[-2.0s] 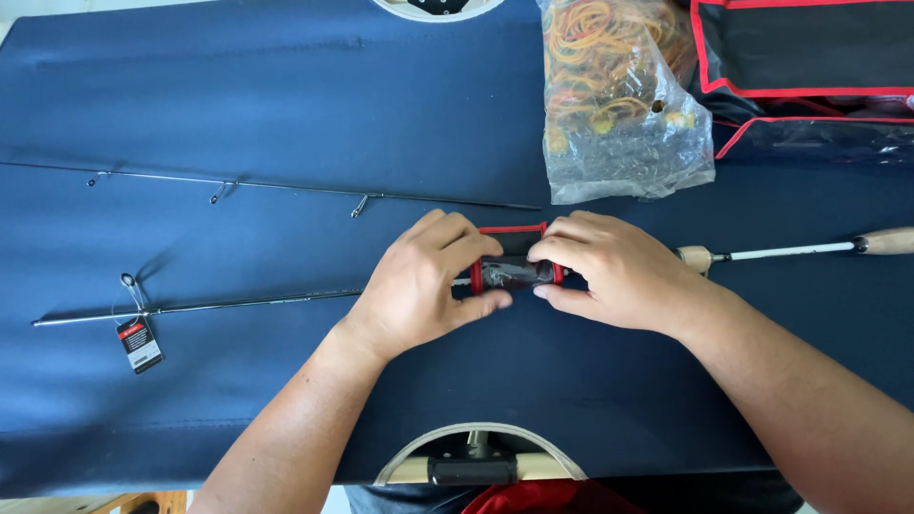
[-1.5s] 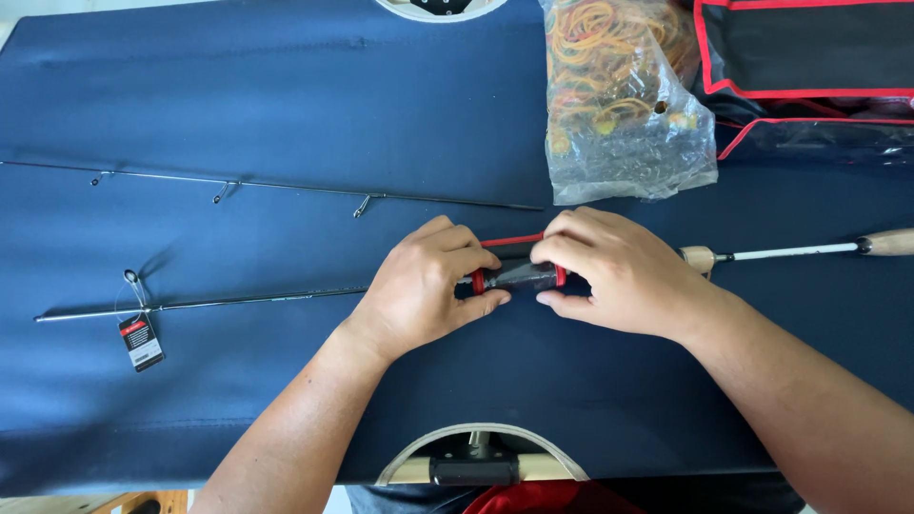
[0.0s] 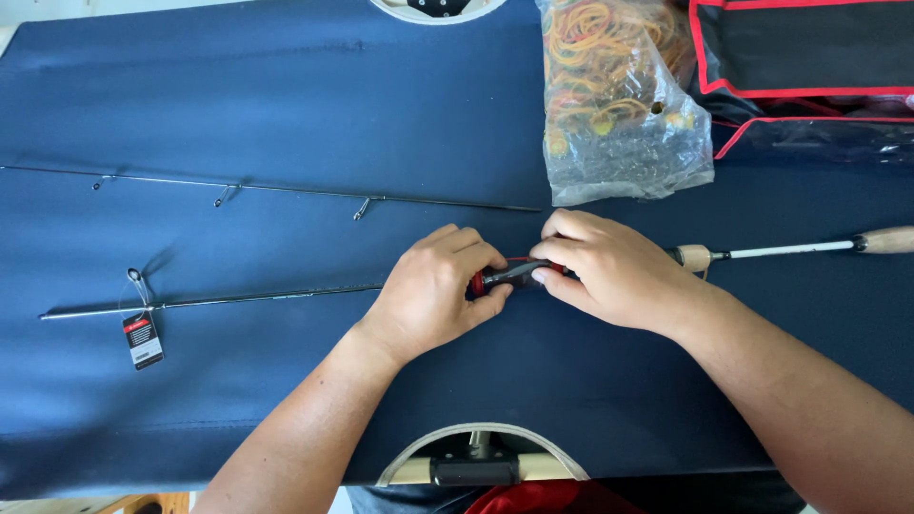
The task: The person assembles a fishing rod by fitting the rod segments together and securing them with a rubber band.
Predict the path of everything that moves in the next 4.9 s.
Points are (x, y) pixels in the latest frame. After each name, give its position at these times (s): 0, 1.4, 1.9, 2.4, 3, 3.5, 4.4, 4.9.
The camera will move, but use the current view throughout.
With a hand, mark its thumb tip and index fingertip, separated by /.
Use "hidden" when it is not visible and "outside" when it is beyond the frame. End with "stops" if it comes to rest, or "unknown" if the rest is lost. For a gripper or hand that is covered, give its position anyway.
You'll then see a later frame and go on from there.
fishing rod section with cork handle: (483, 278) (484, 279) (485, 274) (473, 274) (473, 272) (468, 275) (453, 259) (418, 246)
black fabric sleeve with red trim: (511, 274) (521, 278) (516, 274) (522, 272) (522, 270) (519, 272) (498, 258) (469, 243)
orange rubber band: (701, 271) (701, 271) (701, 271) (701, 271) (701, 271) (701, 271) (633, 223) (616, 215)
left hand: (503, 285)/(500, 268) (516, 285)/(522, 268) (504, 303)/(516, 258) (507, 285)/(522, 256) (511, 291)/(523, 254) (506, 269)/(505, 273) (488, 266)/(497, 249) (460, 251)/(466, 231)
right hand: (541, 271)/(556, 274) (544, 291)/(558, 278) (627, 280)/(623, 254) (595, 278)/(597, 271) (591, 276)/(598, 273) (629, 229)/(623, 231) (648, 219)/(643, 225) (618, 213)/(621, 213)

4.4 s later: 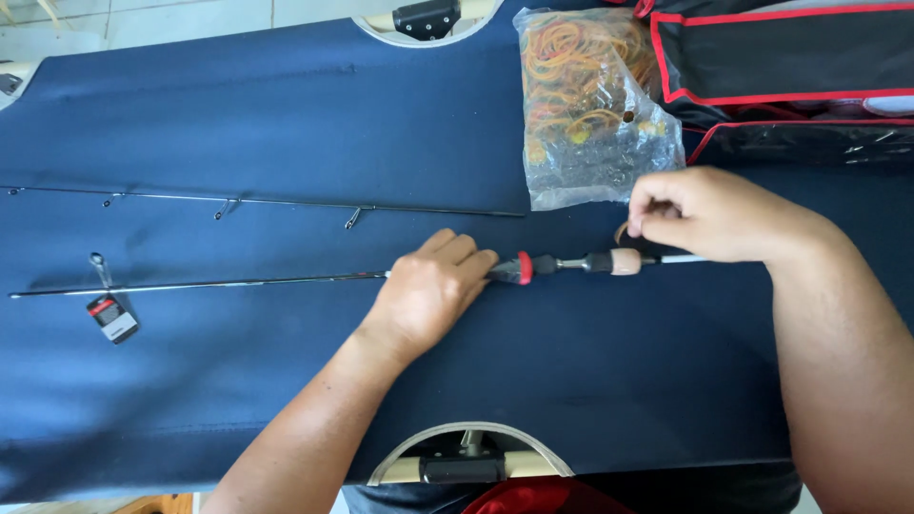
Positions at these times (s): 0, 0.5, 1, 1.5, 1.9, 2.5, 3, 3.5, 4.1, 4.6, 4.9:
fishing rod section with cork handle: (450, 271) (415, 260) (420, 265) (426, 264) (425, 264) (426, 264) (420, 271) (429, 267) (456, 262) (452, 263) (445, 267)
black fabric sleeve with red trim: (494, 270) (465, 256) (466, 259) (470, 258) (469, 262) (471, 272) (466, 268) (470, 267) (476, 260) stops
orange rubber band: (624, 233) (605, 225) (573, 252) (564, 252) (558, 253) (552, 254) (517, 270) (516, 266) (521, 266) stops
left hand: (484, 278)/(492, 261) (457, 264)/(462, 244) (465, 266)/(462, 248) (465, 273)/(470, 235) (473, 286)/(477, 233) (506, 302)/(486, 245) (477, 281)/(480, 239) (482, 282)/(475, 243) (492, 268)/(482, 241) (481, 276)/(487, 243) (502, 290)/(487, 250)
right hand: (640, 228)/(636, 234) (610, 223)/(612, 223) (579, 248)/(578, 245) (569, 245)/(565, 244) (566, 252)/(564, 249) (563, 255)/(562, 250) (528, 266)/(536, 269) (524, 259)/(532, 262) (531, 258)/(536, 260) (534, 257)/(537, 258) (538, 260)/(541, 260)

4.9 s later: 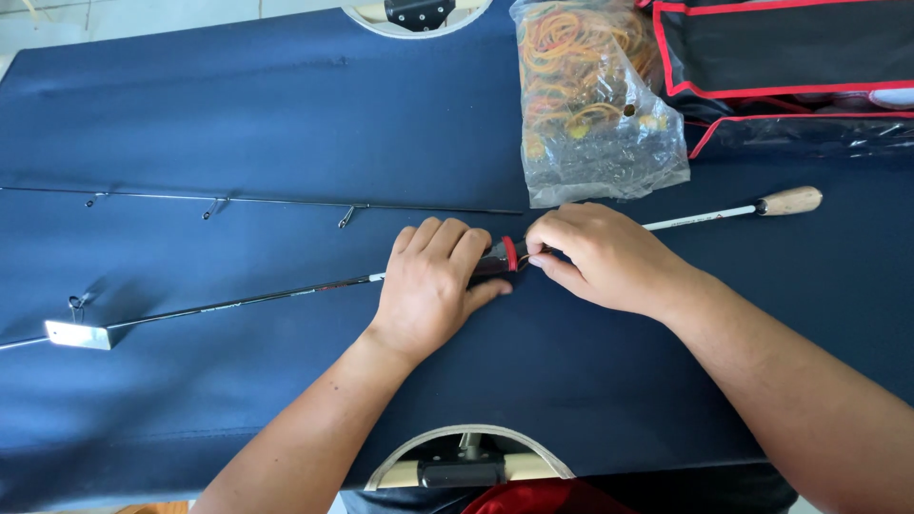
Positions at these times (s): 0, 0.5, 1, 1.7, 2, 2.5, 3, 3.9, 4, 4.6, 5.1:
orange rubber band: (526, 260) (528, 261) (541, 270) (520, 286) (517, 272) (521, 270) (496, 291) (520, 279) (530, 281) (540, 315) (567, 262)
left hand: (500, 286)/(485, 246) (488, 271)/(480, 250) (492, 280)/(483, 249) (485, 265)/(492, 289) (464, 254)/(471, 276) (509, 283)/(517, 271) (511, 299)/(515, 280) (501, 265)/(511, 287) (509, 269)/(515, 286) (507, 283)/(515, 307) (480, 277)/(471, 243)
right hand: (537, 255)/(541, 255) (537, 260)/(543, 259) (548, 255)/(553, 258) (539, 303)/(542, 309) (535, 309)/(551, 295) (524, 270)/(520, 278) (523, 281)/(516, 281) (504, 294)/(508, 315) (550, 268)/(556, 293) (544, 318)/(515, 336) (552, 287)/(538, 265)

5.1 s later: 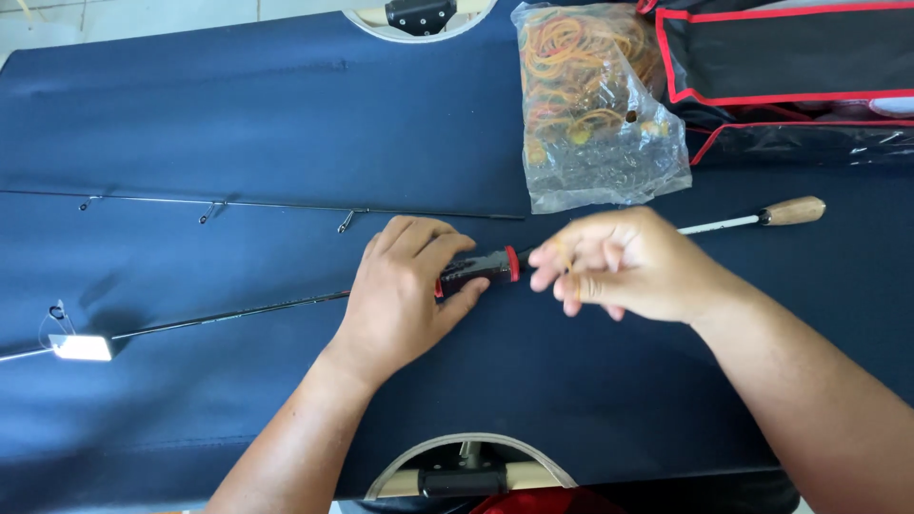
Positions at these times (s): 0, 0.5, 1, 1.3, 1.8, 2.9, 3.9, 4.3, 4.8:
fishing rod section with cork handle: (446, 276) (448, 276) (443, 281) (443, 283) (444, 287) (443, 301) (451, 298) (441, 280) (363, 257)
black fabric sleeve with red trim: (477, 271) (480, 270) (482, 273) (482, 276) (483, 279) (476, 286) (494, 287) (478, 268) (399, 244)
orange rubber band: (567, 266) (533, 257) (516, 267) (515, 271) (513, 274) (512, 282) (520, 274) (538, 253) (588, 214)
left hand: (480, 280)/(471, 246) (471, 272)/(468, 254) (476, 281)/(463, 258) (477, 290)/(461, 272) (477, 297)/(464, 270) (491, 288)/(481, 276) (517, 304)/(483, 282) (496, 286)/(466, 266) (413, 256)/(383, 242)
right hand: (552, 291)/(538, 268) (528, 267)/(528, 250) (520, 274)/(515, 262) (517, 277)/(517, 271) (515, 282)/(521, 277) (508, 297)/(529, 297) (523, 282)/(520, 271) (534, 260)/(532, 247) (569, 221)/(577, 205)

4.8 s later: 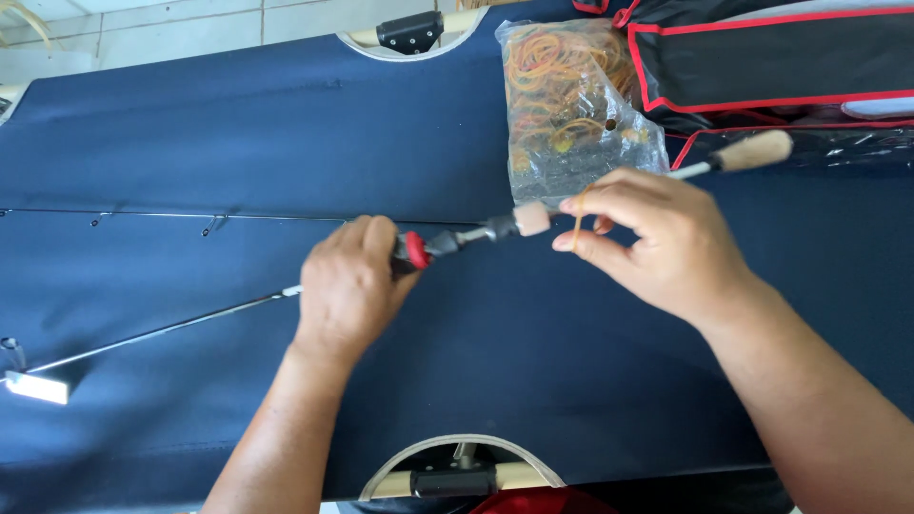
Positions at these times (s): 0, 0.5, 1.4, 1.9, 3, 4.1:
fishing rod section with cork handle: (364, 268) (316, 258) (355, 268) (390, 276) (432, 289) (447, 308)
black fabric sleeve with red trim: (398, 256) (345, 245) (386, 257) (420, 268) (463, 281) (492, 292)
orange rubber band: (577, 226) (754, 102) (633, 191) (580, 218) (540, 254) (520, 272)
left hand: (414, 267)/(384, 254) (351, 231)/(327, 252) (394, 253)/(369, 254) (425, 264)/(405, 266) (461, 281)/(446, 277) (484, 298)/(490, 276)
right hand: (559, 232)/(566, 217) (715, 116)/(744, 83) (647, 191)/(595, 170) (580, 248)/(549, 218) (535, 271)/(509, 251) (507, 291)/(495, 270)

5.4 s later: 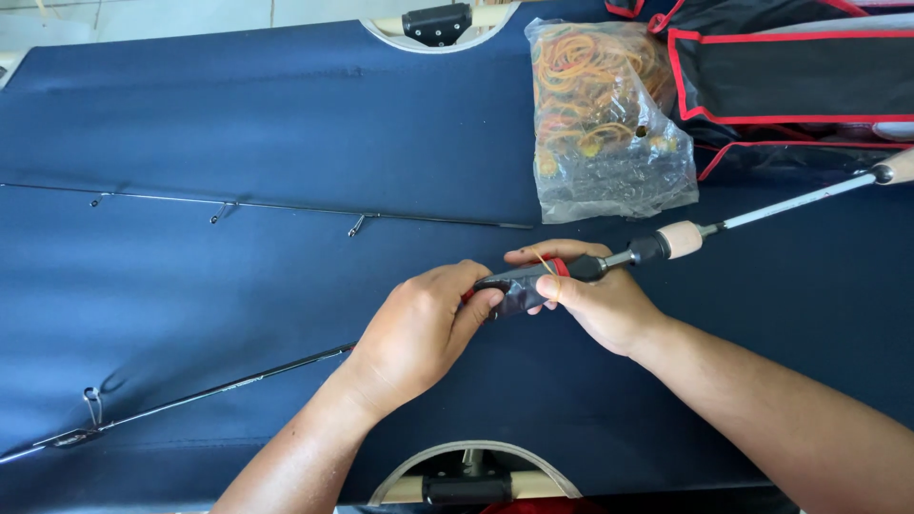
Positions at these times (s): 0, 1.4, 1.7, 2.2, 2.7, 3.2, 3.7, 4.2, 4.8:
fishing rod section with cork handle: (478, 303) (483, 298) (480, 294) stops
orange rubber band: (546, 266) (523, 285) (516, 282) stops
left hand: (495, 294)/(490, 299) (508, 297)/(504, 285) (508, 292)/(506, 272) (498, 281)/(502, 274) (495, 278)/(494, 266) (499, 282)/(497, 265) (504, 286)/(502, 269) stops
right hand: (530, 280)/(511, 259) (516, 297)/(511, 267) (542, 277)/(517, 260) (519, 296)/(499, 277) (545, 251)/(511, 277) (526, 268)/(505, 285) (527, 270)/(521, 284) (524, 268)/(519, 287) (528, 272)/(502, 268)

